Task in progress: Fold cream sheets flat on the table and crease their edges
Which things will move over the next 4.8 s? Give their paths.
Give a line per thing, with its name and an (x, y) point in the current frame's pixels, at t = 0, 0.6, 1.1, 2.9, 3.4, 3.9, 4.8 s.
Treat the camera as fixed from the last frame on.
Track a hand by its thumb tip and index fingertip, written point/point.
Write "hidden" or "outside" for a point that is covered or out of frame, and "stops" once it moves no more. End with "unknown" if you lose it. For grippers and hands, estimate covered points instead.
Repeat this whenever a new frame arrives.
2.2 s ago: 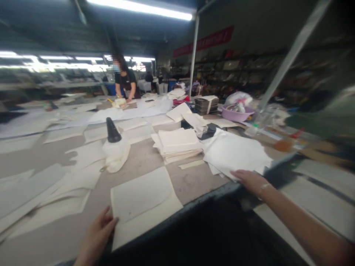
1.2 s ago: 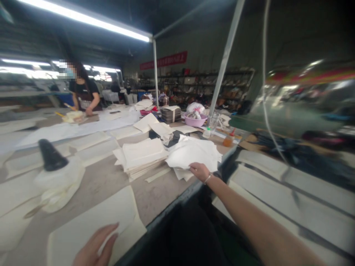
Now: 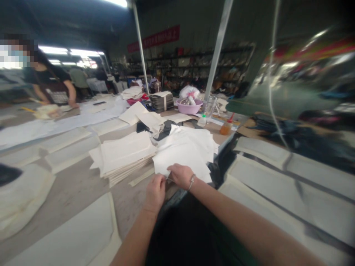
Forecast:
glossy cream sheet: (181, 157) (179, 145) (119, 183) outside outside outside outside
left hand: (162, 180)/(166, 180) (166, 191)/(169, 187) (107, 224)/(66, 192) unknown
right hand: (171, 173)/(168, 171) (185, 142)/(181, 140) (113, 185)/(116, 180) outside outside (101, 210)/(102, 220) (103, 211)/(108, 213)

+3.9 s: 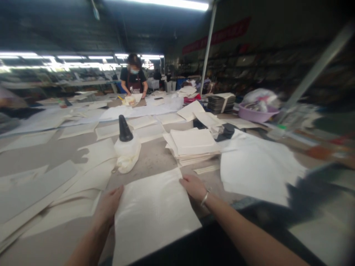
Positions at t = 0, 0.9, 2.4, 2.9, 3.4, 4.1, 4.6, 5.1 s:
glossy cream sheet: (154, 214) (156, 211) (147, 188) (156, 185) (157, 195) (159, 191) (156, 186) (159, 186)
right hand: (181, 179)/(183, 187) (181, 181)/(184, 185) (179, 181)/(178, 181) (189, 161)/(191, 169) (186, 163)/(189, 170) (188, 160)/(190, 166) (191, 158)/(194, 166) (193, 158)/(195, 166)

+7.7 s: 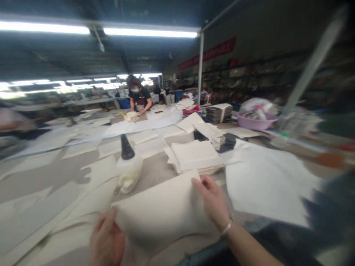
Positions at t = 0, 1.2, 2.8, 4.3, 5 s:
glossy cream sheet: (161, 211) (161, 223) (162, 220) (168, 229) (171, 227)
right hand: (196, 180)/(200, 187) (190, 182)/(195, 189) (195, 184)/(198, 181) (187, 186)/(188, 186) (184, 189)/(187, 182)

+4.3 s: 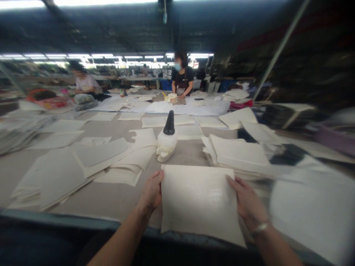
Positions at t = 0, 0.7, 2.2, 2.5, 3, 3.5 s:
left hand: (166, 171)/(167, 171) (168, 178)/(169, 180) (207, 195)/(192, 179) (195, 192)/(181, 176) (192, 190)/(179, 175) (190, 191)/(178, 175)
right hand: (227, 177)/(227, 178) (217, 179)/(221, 174) (204, 196)/(202, 183) stops

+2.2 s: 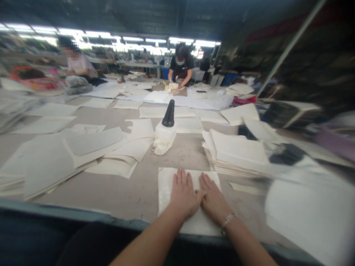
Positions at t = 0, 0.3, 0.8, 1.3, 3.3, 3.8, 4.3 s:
left hand: (204, 192)/(189, 174) (192, 187)/(178, 170) (189, 186)/(176, 169) (186, 186)/(176, 169) unknown

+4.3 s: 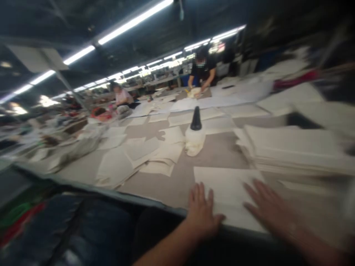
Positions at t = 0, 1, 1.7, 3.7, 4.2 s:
glossy cream sheet: (230, 196) (230, 188) (230, 183) (236, 200) (236, 208)
left hand: (225, 216)/(210, 190) (205, 188)/(204, 190) (208, 194)/(201, 181) (200, 177)/(197, 172) (195, 173)/(200, 172)
right hand: (244, 201)/(245, 185) (269, 185)/(268, 180) (273, 186)/(267, 190) (296, 183)/(284, 192) (282, 190)/(270, 180)

